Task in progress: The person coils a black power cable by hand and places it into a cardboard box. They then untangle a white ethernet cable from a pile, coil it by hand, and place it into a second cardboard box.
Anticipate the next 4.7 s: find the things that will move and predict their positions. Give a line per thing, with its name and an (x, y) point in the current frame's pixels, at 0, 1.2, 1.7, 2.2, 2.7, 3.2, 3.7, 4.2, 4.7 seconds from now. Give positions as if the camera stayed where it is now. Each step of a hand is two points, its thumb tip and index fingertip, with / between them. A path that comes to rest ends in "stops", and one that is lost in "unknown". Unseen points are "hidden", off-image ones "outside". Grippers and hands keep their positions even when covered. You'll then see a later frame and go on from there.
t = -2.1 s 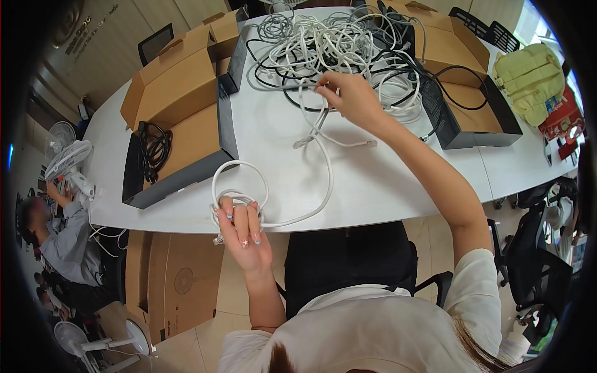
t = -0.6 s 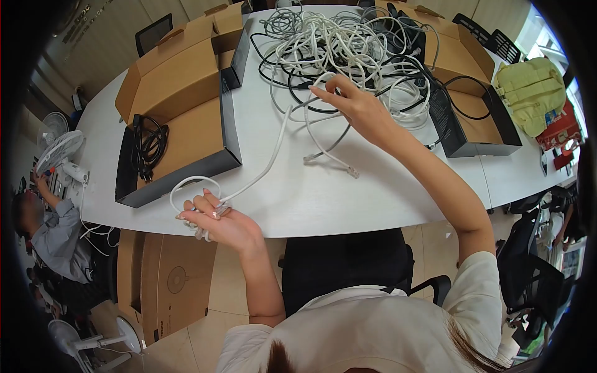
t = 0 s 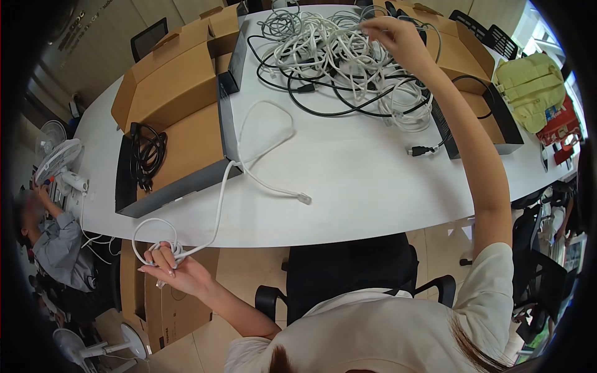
white ethernet cable: (164, 246) (246, 215) (296, 226) (307, 243) (255, 244) (300, 231) (217, 229) (217, 227) (309, 274)
left hand: (141, 268)/(153, 255) (212, 235)/(237, 233) (272, 276)/(303, 243) (301, 284)/(333, 233) (228, 296)/(231, 290) (331, 241)/(329, 230) (196, 219)/(184, 178) (169, 251)/(187, 194) (334, 313)/(337, 285)
right hand: (368, 32)/(359, 23) (354, 155)/(343, 131) (323, 189)/(293, 166) (332, 207)/(296, 200) (368, 242)/(369, 221) (336, 208)/(348, 196) (369, 228)/(360, 219) (359, 199)/(354, 184) (384, 146)/(388, 137)

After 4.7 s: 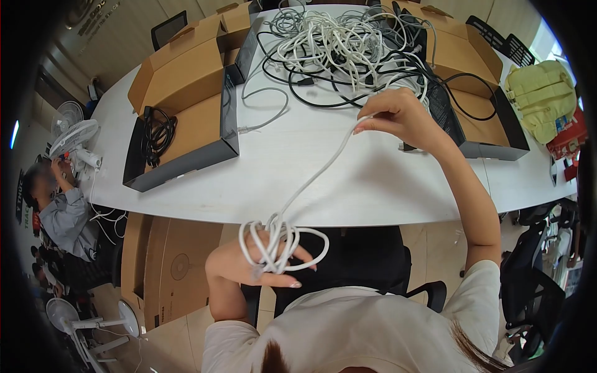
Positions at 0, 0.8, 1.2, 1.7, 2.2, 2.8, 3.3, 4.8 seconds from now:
white ethernet cable: (273, 244) (240, 176) (210, 175) (306, 242) (291, 184) (273, 170) (287, 177) (329, 177)
left hand: (295, 289)/(304, 264) (274, 167)/(240, 129) (145, 203)/(185, 129) (324, 289)/(331, 271) (318, 202)/(299, 140) (270, 203)/(272, 179) (305, 231)/(305, 214) (326, 217)/(299, 126)
right hand: (360, 131)/(365, 124) (356, 184)/(353, 172) (370, 176)/(357, 165) (373, 135)/(373, 132) (335, 203)/(325, 182) (321, 210)/(335, 154) (337, 203)/(308, 197) (341, 158)/(330, 141)

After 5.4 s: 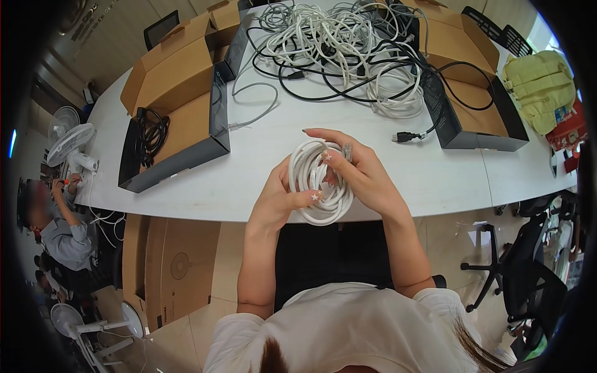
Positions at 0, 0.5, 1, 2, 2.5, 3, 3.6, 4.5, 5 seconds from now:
white ethernet cable: (317, 181) (309, 169) (316, 203) (319, 174) (334, 174) (511, 161) (509, 148) (514, 147) (532, 175)
black power cable: (444, 72) (444, 72) (444, 72) (444, 72) (444, 72) (444, 72) (450, 64) (333, 31) (311, 38)
open black cardboard box: (468, 90) (468, 90) (468, 90) (468, 90) (468, 90) (468, 90) (468, 90) (468, 92) (498, 115)
left hand: (317, 196)/(319, 153) (304, 181)/(304, 160) (303, 210)/(321, 166) (301, 173)/(297, 156) (319, 180)/(301, 151) (426, 119)/(434, 83) (445, 65)/(449, 54) (336, 22)/(331, 13) (312, 34)/(306, 22)
right hand: (324, 154)/(310, 136) (326, 145)/(322, 127) (315, 190)/(300, 161) (356, 130)/(350, 121) (334, 177)/(338, 161) (519, 160)/(515, 159) (515, 147)/(514, 142) (519, 142)/(519, 142) (538, 172)/(538, 172)

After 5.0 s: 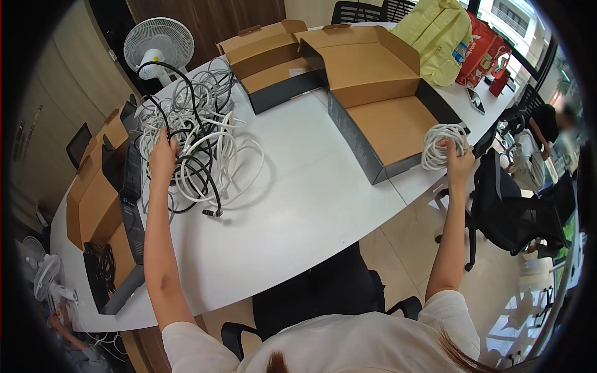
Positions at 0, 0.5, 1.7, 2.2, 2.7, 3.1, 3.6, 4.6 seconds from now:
white ethernet cable: (442, 145) (441, 105) (247, 73) (255, 78) (254, 74) (251, 75) (251, 70) (209, 96)
black power cable: (175, 140) (182, 142) (190, 146) (190, 146) (190, 146) (190, 146) (190, 146) (201, 146)
open black cardboard box: (384, 104) (384, 88) stops
left hand: (172, 139)/(165, 128) (178, 137)/(173, 115) (181, 158)/(180, 142) (181, 159)/(180, 142) (181, 159)/(180, 142) (181, 159)/(180, 142) (181, 159)/(180, 142) (176, 164)/(176, 147)
right hand: (448, 139)/(448, 138) (444, 97)/(440, 102) (252, 71)/(253, 67) (263, 84)/(263, 77) (261, 81)/(246, 61) (252, 77)/(243, 53) (248, 60)/(250, 52) (154, 80)/(156, 75)

